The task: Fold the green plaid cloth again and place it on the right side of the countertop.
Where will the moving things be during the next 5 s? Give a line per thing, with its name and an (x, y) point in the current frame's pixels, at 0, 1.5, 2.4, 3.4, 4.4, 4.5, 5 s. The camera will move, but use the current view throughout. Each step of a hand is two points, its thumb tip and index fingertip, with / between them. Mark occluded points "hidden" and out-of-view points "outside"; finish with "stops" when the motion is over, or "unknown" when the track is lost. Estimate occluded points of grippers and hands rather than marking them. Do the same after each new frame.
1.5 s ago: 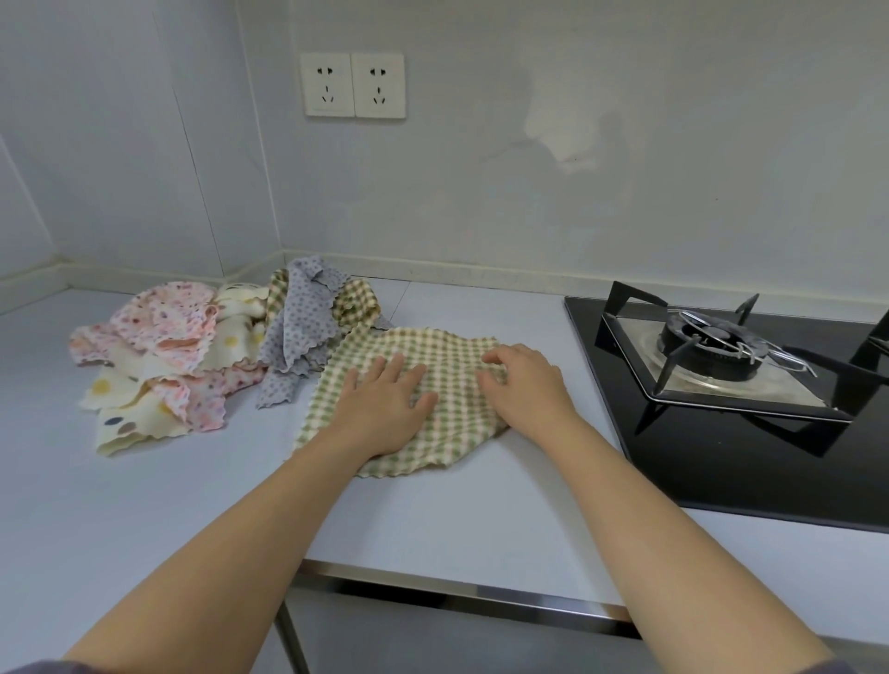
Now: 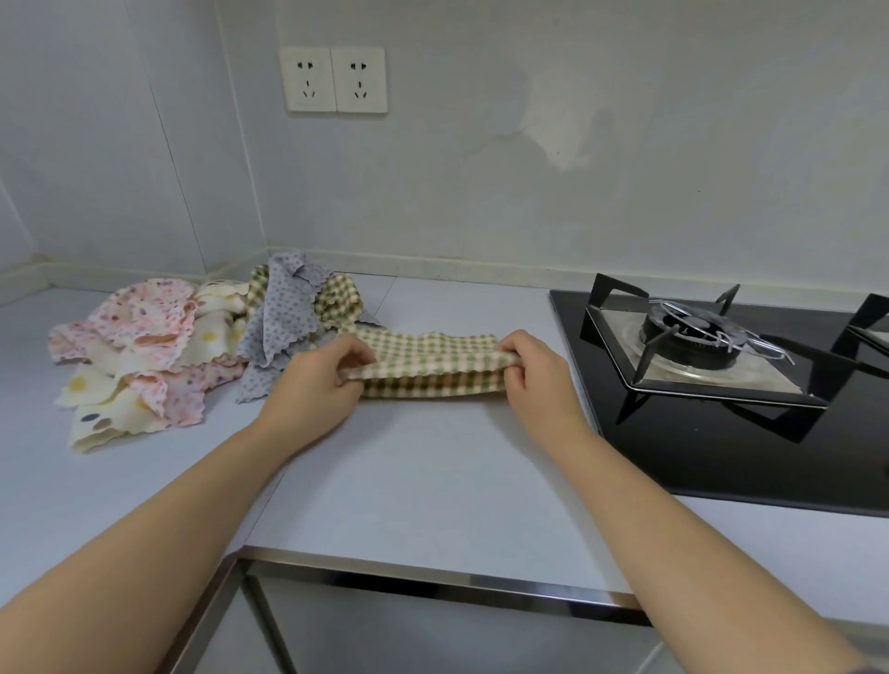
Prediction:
green plaid cloth: (428, 367) (440, 392) (428, 414) (449, 369) (463, 358) (464, 362) (470, 374)
left hand: (351, 380)/(373, 361) (348, 355)/(345, 365) (408, 363)/(380, 351) (405, 374)/(401, 388) (420, 340)/(401, 358) (418, 342)/(410, 355) (421, 361)/(435, 328)
right hand: (523, 369)/(499, 355) (525, 360)/(531, 374) (493, 373)/(492, 352) (479, 412)/(446, 359) (503, 349)/(520, 363) (504, 349)/(513, 365) (515, 361)/(510, 334)

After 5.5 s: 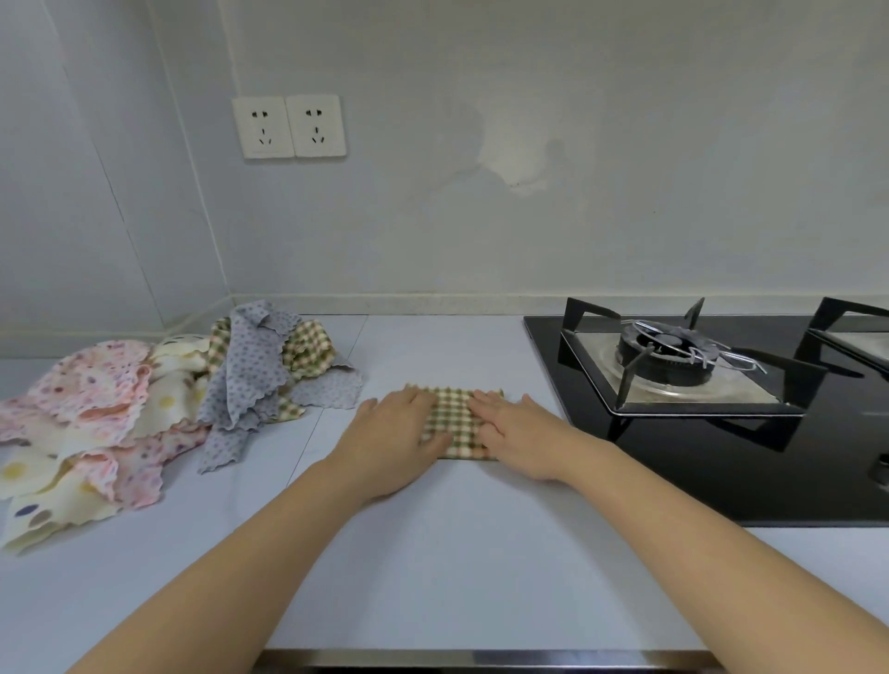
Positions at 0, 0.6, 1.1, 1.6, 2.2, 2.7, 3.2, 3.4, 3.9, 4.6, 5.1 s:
green plaid cloth: (456, 421) (474, 405) (524, 266) outside outside outside outside outside outside outside outside
left hand: (447, 426)/(436, 393) (454, 392)/(454, 399) (486, 252)/(494, 265) outside outside outside outside outside outside outside outside
right hand: (479, 421)/(467, 393) (505, 406)/(507, 404) (557, 263)/(557, 268) outside outside outside outside outside outside outside outside

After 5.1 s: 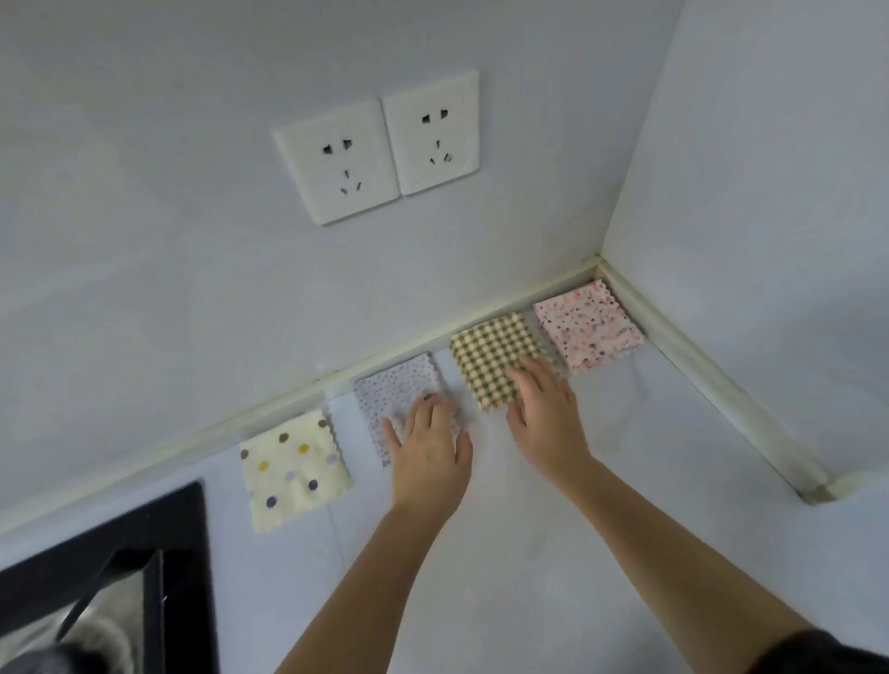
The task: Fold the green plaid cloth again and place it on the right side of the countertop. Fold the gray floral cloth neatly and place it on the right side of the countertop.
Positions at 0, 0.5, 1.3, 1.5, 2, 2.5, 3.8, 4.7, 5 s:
left hand: (456, 427)/(449, 400) outside unknown
right hand: (517, 401)/(513, 376) outside outside outside outside outside outside outside outside

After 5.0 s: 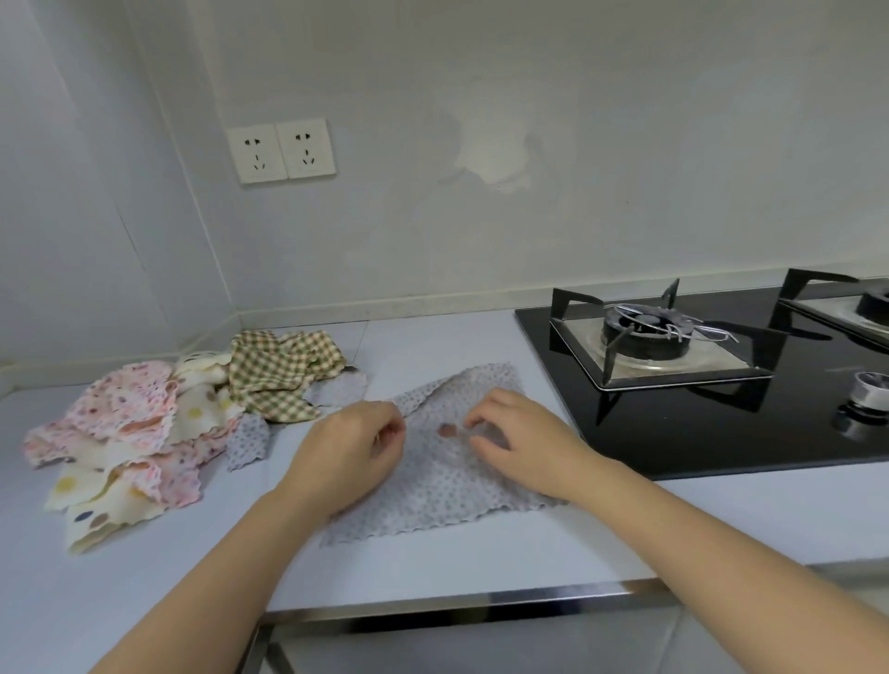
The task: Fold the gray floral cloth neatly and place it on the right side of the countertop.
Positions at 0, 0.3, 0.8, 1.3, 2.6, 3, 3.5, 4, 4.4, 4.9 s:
gray floral cloth: (442, 459) (449, 451) (445, 437) (430, 320) (451, 449) (452, 433) (451, 433) (443, 410) (442, 375) (440, 413)
left hand: (405, 430)/(404, 430) (417, 501)/(413, 464) (355, 476)/(376, 464) (318, 255)/(325, 260) (359, 408)/(346, 430) (379, 408)/(368, 417) (378, 399)/(364, 405) (366, 380)/(362, 361) (342, 342)/(352, 356) (336, 361)/(336, 379)
right hand: (469, 434)/(460, 417) (486, 503)/(468, 447) (533, 443)/(504, 438) (520, 245)/(501, 247) (525, 400)/(552, 409) (512, 386)/(520, 389) (514, 387)/(515, 369) (514, 369)/(532, 372) (528, 337)/(517, 340) (524, 349)/(520, 361)

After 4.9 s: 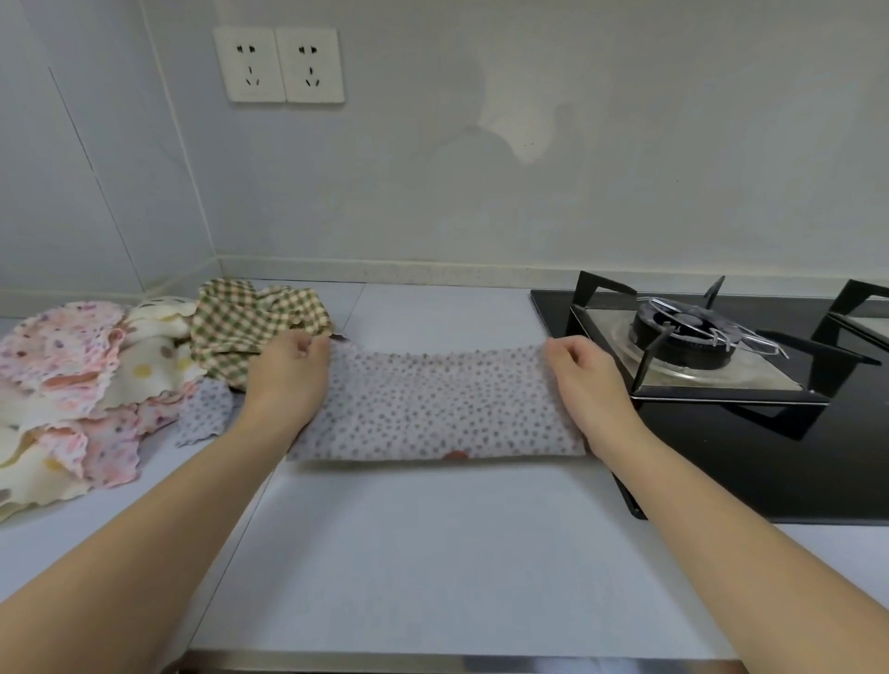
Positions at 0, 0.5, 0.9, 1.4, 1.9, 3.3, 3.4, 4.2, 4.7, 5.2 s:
gray floral cloth: (439, 404) (407, 482) (422, 484) (433, 455) (428, 421) (434, 387) (436, 388) (435, 385) (444, 383) (429, 392)
left hand: (320, 328)/(319, 348) (404, 382)/(410, 396) (436, 434)/(446, 403) (426, 407)/(409, 367) (448, 463)/(429, 464) (380, 368)/(381, 380) (376, 381)/(378, 375) (378, 372)/(376, 350) (447, 392)/(437, 356) (398, 391)/(410, 356)
right hand: (548, 339)/(539, 352) (508, 374)/(491, 355) (492, 396)/(465, 381) (491, 409)/(456, 379) (521, 428)/(461, 364) (478, 363)/(480, 374) (482, 369)/(481, 372) (482, 377)/(479, 368) (496, 369)/(490, 386) (453, 383)/(448, 354)

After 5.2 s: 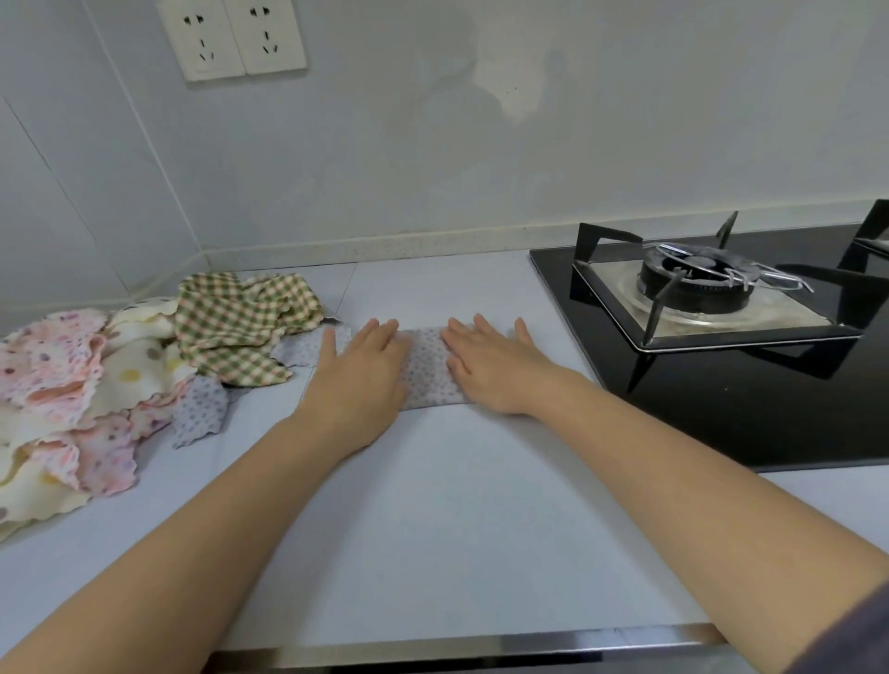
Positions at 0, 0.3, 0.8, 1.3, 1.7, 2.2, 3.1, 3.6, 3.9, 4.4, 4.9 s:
gray floral cloth: (428, 367) (425, 360) (418, 353) (418, 352) (419, 352) (419, 354) (424, 353) (408, 340) (447, 329) outside hidden
left hand: (395, 369)/(405, 332) (419, 391)/(422, 386) (381, 386)/(390, 376) (371, 378)/(382, 371) (373, 383)/(384, 374) (372, 373)/(386, 371) (401, 378)/(394, 377) (353, 315)/(349, 348) (427, 337)/(409, 309) outside unknown
right hand: (452, 355)/(445, 326) (458, 356)/(436, 345) (440, 371)/(428, 380) (439, 377)/(428, 373) (439, 373)/(429, 373) (438, 372)/(437, 377) (449, 362)/(445, 369) (446, 317)/(454, 325) (469, 283)/(475, 292) outside unknown

